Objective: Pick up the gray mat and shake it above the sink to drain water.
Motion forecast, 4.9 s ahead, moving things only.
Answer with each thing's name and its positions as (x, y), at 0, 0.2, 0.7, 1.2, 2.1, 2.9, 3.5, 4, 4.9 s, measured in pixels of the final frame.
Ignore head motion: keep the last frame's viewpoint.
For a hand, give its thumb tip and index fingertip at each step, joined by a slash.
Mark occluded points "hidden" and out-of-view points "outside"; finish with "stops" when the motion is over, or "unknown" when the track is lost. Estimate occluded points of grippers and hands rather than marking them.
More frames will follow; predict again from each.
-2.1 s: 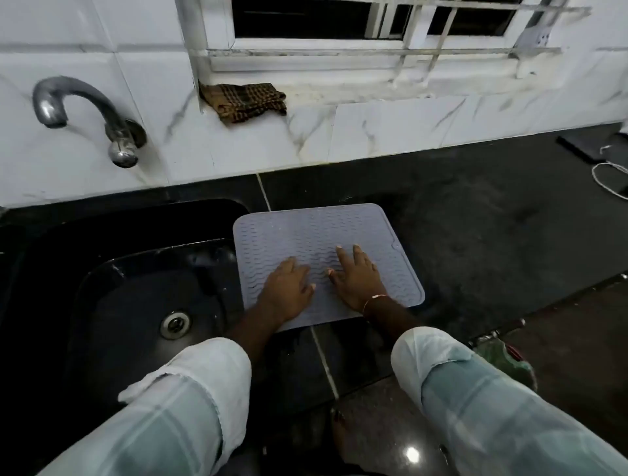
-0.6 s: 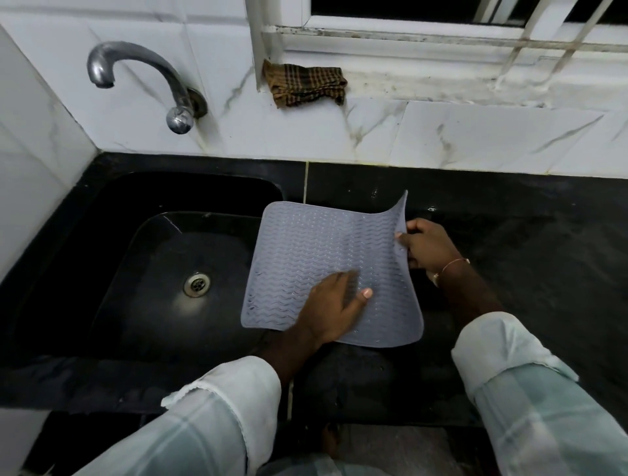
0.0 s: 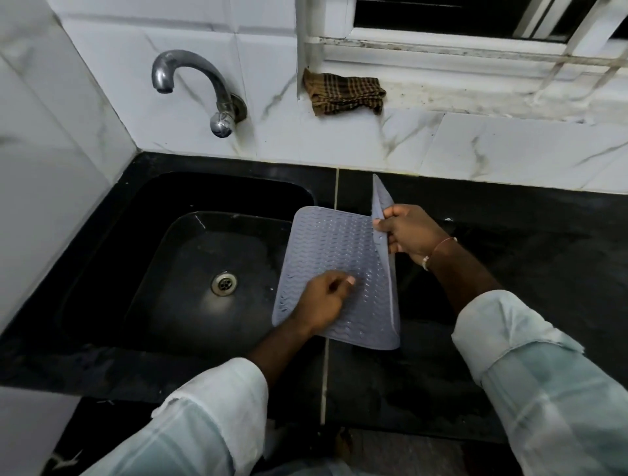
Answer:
gray ribbed silicone mat: (355, 273) (357, 267) (355, 262) (342, 250) (310, 220) (306, 203) (297, 191) (269, 196) (267, 190)
left hand: (352, 279)/(356, 282) (364, 316)/(370, 310) (276, 304)/(279, 306) (272, 307)/(279, 304) (267, 314)/(278, 311) (257, 299)/(261, 301) (249, 293)/(253, 297) (248, 285)/(251, 290) (258, 139)/(271, 145)
right hand: (375, 224)/(374, 224) (379, 203)/(380, 204) (397, 170)/(398, 169) (371, 149)/(367, 151) (334, 118)/(332, 124) (336, 98)/(328, 105) (321, 85)/(323, 90) (309, 87)/(301, 92) (354, 105)/(347, 117)

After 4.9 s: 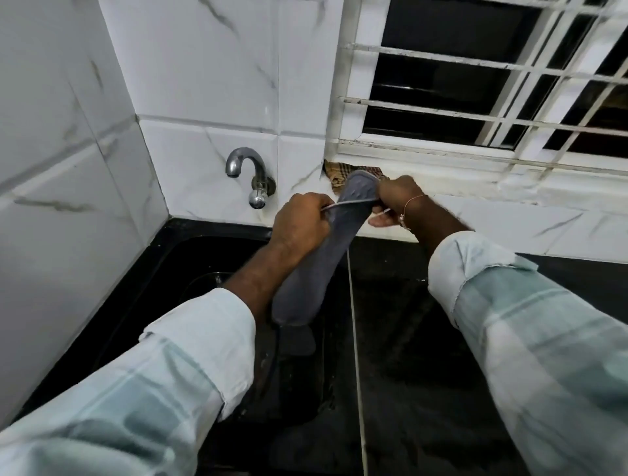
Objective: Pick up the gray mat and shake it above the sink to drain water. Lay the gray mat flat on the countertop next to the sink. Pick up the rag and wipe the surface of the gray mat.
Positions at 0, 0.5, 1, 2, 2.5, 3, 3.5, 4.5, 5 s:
gray ribbed silicone mat: (324, 253) (382, 195) (400, 303) (384, 319) (393, 307) (393, 307) (393, 307) (387, 320) (402, 322)
brown checkered rag: (345, 174) (345, 174) (345, 174) (345, 174) (353, 178) (348, 253) (383, 338) (396, 345) (396, 345)
left hand: (320, 216)/(328, 220) (384, 150)/(395, 147) (389, 356)/(388, 359) (357, 300)/(337, 275) (348, 209)/(333, 186) (352, 229)/(364, 240) (352, 329)/(340, 317) (488, 405)/(458, 378) (505, 411)/(495, 405)
right hand: (380, 192)/(374, 199) (442, 129)/(432, 128) (470, 352)/(462, 359) (386, 295)/(392, 281) (353, 197)/(347, 192) (377, 260)/(368, 264) (374, 332)/(364, 322) (429, 292)/(433, 300) (452, 302)/(458, 309)

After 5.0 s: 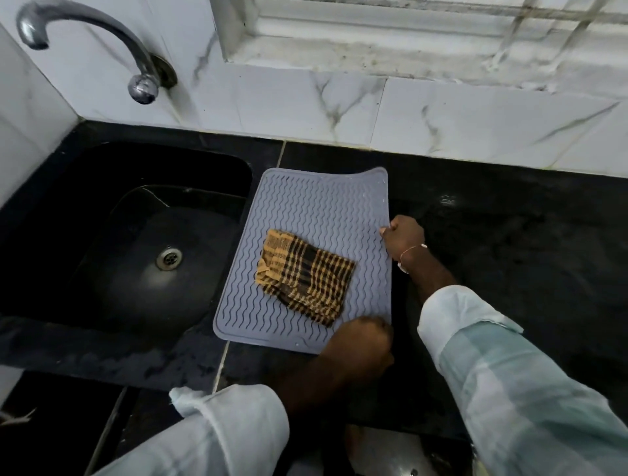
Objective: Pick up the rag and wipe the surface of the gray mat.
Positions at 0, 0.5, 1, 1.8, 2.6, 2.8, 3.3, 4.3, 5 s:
brown checkered rag: (305, 276) (302, 275) (267, 301) (274, 305) (245, 314) (247, 326) (261, 266) (305, 291) (303, 286)
left hand: (386, 352)/(379, 345) (231, 304)/(228, 302) (218, 331)/(210, 332) (227, 349)/(231, 338) (157, 279)/(170, 271) (167, 279)/(179, 272) (205, 269)/(215, 262) (232, 284)/(235, 264) (253, 266)/(256, 246)
right hand: (383, 227)/(387, 235) (267, 277)/(287, 240) (245, 321)/(233, 302) (244, 308)/(250, 283) (221, 319)/(215, 308) (222, 314)/(214, 307) (244, 268)/(245, 255) (294, 281)/(289, 281) (275, 298)/(274, 286)

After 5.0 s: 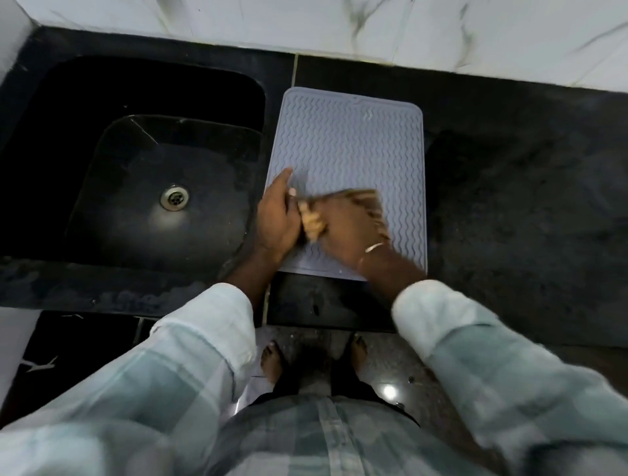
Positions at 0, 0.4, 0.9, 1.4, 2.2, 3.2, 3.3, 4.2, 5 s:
brown checkered rag: (339, 214) (434, 235) (417, 262) (382, 273) (420, 250) (404, 139) (405, 137) (385, 167) (385, 121)
left hand: (290, 193)/(289, 172) (310, 208)/(301, 187) (324, 213)/(306, 186) (328, 211)/(307, 187) (374, 208)/(344, 184) (412, 255)/(396, 258) (415, 251)/(393, 259) (409, 237)/(385, 205) (376, 235)/(357, 200)
right hand: (317, 225)/(313, 213) (424, 233)/(423, 235) (403, 284)/(396, 284) (369, 291)/(355, 278) (415, 271)/(411, 268) (403, 139)/(398, 123) (398, 143)/(394, 128) (376, 184)/(369, 167) (387, 122)/(387, 115)

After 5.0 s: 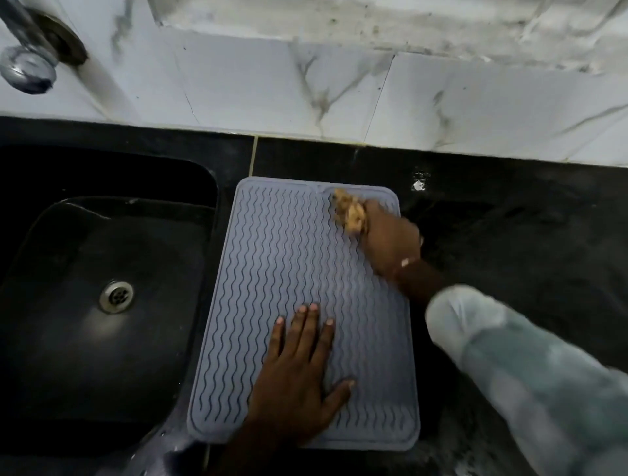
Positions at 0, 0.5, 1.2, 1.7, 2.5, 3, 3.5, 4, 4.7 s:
brown checkered rag: (358, 216) (298, 297) (231, 287) (233, 273) (268, 158) (297, 191) (320, 186) (326, 168) (369, 184)
left hand: (350, 377)/(327, 320) (309, 368)/(292, 364) (301, 396)/(288, 395) (278, 333)/(269, 312) (279, 315)/(269, 275) (299, 306)/(290, 268) (298, 306)/(290, 269) (343, 303)/(328, 262) (349, 309)/(332, 264)
right hand: (360, 218)/(361, 208) (287, 321)/(282, 306) (215, 296)/(216, 286) (211, 278)/(213, 262) (273, 158)/(276, 146) (297, 196)/(299, 188) (323, 184)/(327, 177) (326, 164)/(327, 163) (371, 182)/(376, 180)

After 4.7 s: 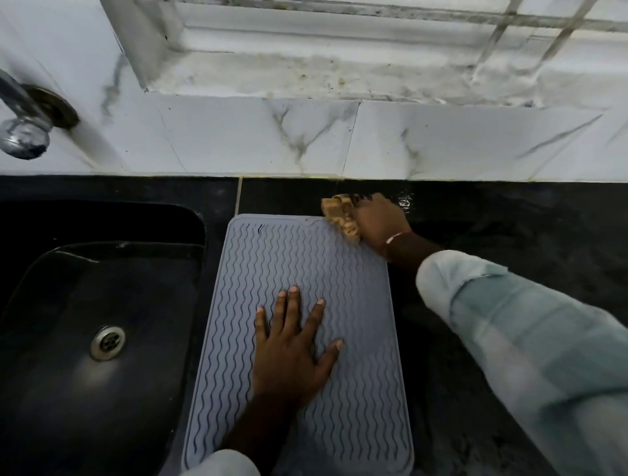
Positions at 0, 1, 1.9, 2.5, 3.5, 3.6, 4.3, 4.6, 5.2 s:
brown checkered rag: (348, 216) (330, 271) (465, 222) (465, 210) (172, 227) (206, 241) (284, 286) (296, 290) (308, 263)
left hand: (337, 339)/(318, 296) (338, 337)/(318, 294) (347, 319)/(319, 282) (349, 318)/(321, 281) unknown
right hand: (350, 215)/(355, 211) (331, 285)/(321, 273) (468, 210)/(464, 208) (473, 184)/(465, 192) (185, 201)/(180, 194) (204, 227)/(192, 212) (251, 295)/(274, 271) (287, 262)/(284, 271) (311, 270)/(308, 261)

